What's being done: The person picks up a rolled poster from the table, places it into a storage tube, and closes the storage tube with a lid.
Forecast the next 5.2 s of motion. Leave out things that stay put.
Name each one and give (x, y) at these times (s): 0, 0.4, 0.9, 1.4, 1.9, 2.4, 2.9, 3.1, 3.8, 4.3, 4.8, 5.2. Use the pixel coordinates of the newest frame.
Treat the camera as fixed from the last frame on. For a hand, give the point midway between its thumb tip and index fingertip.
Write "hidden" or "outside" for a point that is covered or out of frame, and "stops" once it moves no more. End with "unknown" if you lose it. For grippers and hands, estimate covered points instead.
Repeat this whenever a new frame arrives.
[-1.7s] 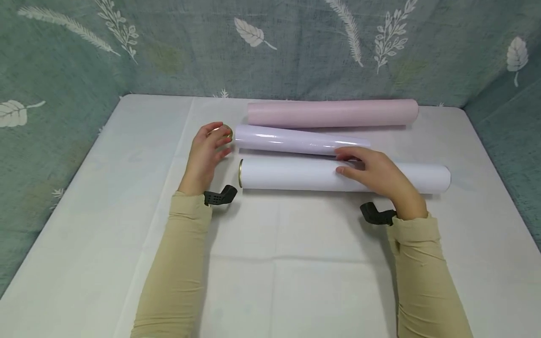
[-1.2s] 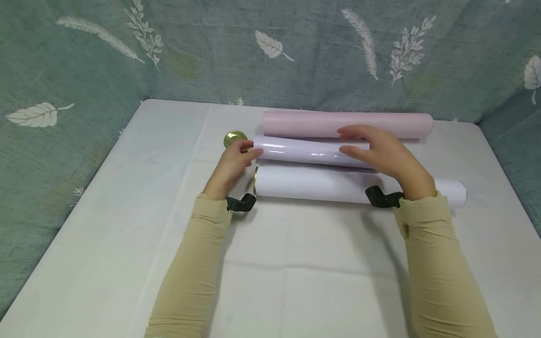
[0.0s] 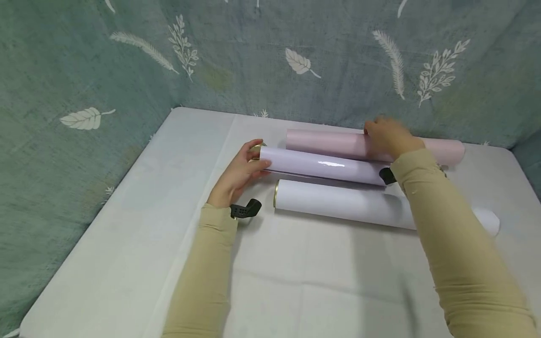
glossy lavender rolled poster: (325, 166) (323, 168) (318, 165) (298, 161) (295, 158) (297, 158) (287, 155) (280, 150) (256, 140) (250, 142) (254, 146) (256, 146)
pink storage tube: (375, 146) (382, 146) (390, 144) (401, 159) (403, 165) (409, 167) (410, 170) (411, 171) (418, 172) stops
left hand: (258, 152) (260, 156) (253, 148) (233, 136) (232, 134) (240, 136) (234, 134) (229, 134) (204, 140) (200, 143) (204, 144) (206, 141)

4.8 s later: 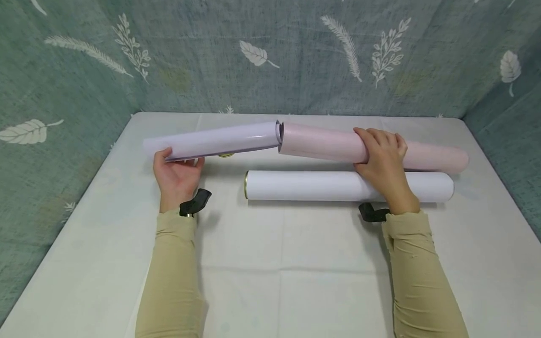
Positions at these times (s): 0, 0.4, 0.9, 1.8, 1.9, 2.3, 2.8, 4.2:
glossy lavender rolled poster: (213, 142) (215, 142) (217, 137) (228, 135) (230, 136) (232, 135) (238, 135) (249, 135)
left hand: (164, 146) (165, 143) (164, 135) (165, 133) (165, 133) (168, 134) (175, 132) (193, 132)

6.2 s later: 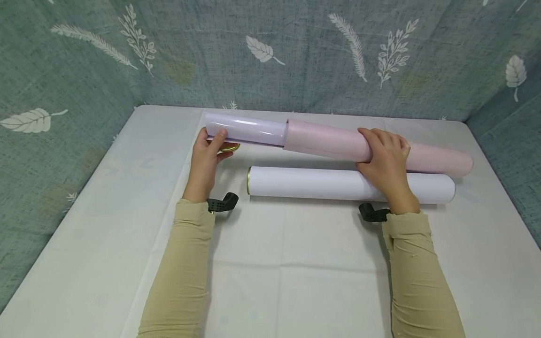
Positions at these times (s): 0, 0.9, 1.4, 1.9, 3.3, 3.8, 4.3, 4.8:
left hand: (215, 130) (220, 131) (215, 128) (213, 123) (223, 126) (226, 128) stops

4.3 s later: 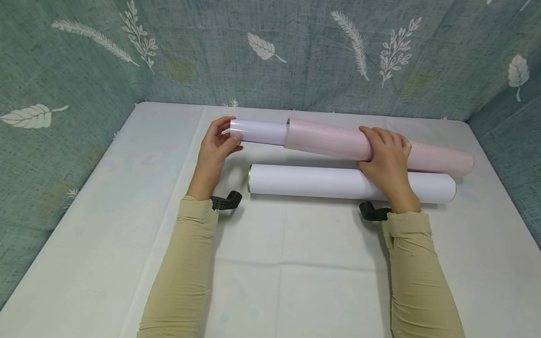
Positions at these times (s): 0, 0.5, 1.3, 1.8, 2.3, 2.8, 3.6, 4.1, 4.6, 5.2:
left hand: (228, 127) (230, 128) (235, 131) (239, 133) (243, 136) (244, 135) (246, 132) (248, 132) (253, 134) (256, 138)

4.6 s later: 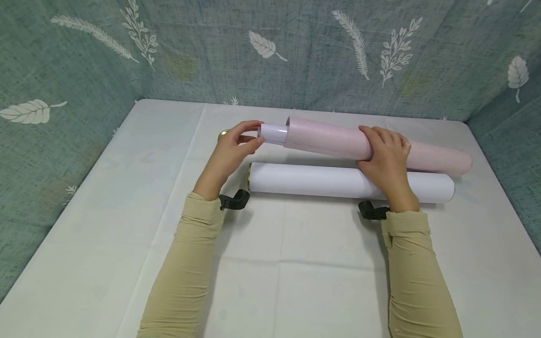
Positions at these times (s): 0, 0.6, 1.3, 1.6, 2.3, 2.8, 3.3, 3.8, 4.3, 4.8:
glossy lavender rolled poster: (274, 134) (276, 133) (279, 133) (281, 133) (285, 132) hidden hidden hidden hidden hidden
left hand: (253, 132) (256, 136) (262, 141) (265, 141) (273, 146) (274, 148) (275, 149) (277, 149) (268, 141) (233, 132)

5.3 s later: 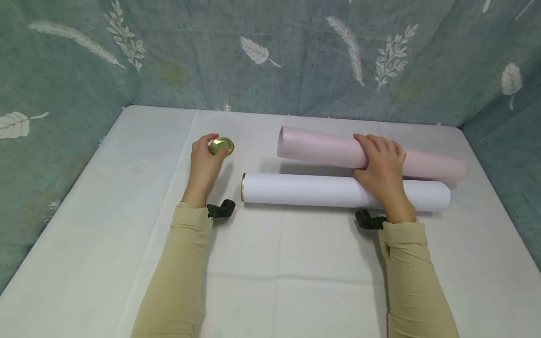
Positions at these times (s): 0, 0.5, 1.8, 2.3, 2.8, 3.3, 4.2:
gold metal lid: (221, 146) (228, 147) (240, 164) (235, 165) (226, 157) stops
left hand: (213, 144) (228, 150) (232, 162) (229, 161) (222, 157) (223, 161) (222, 150)

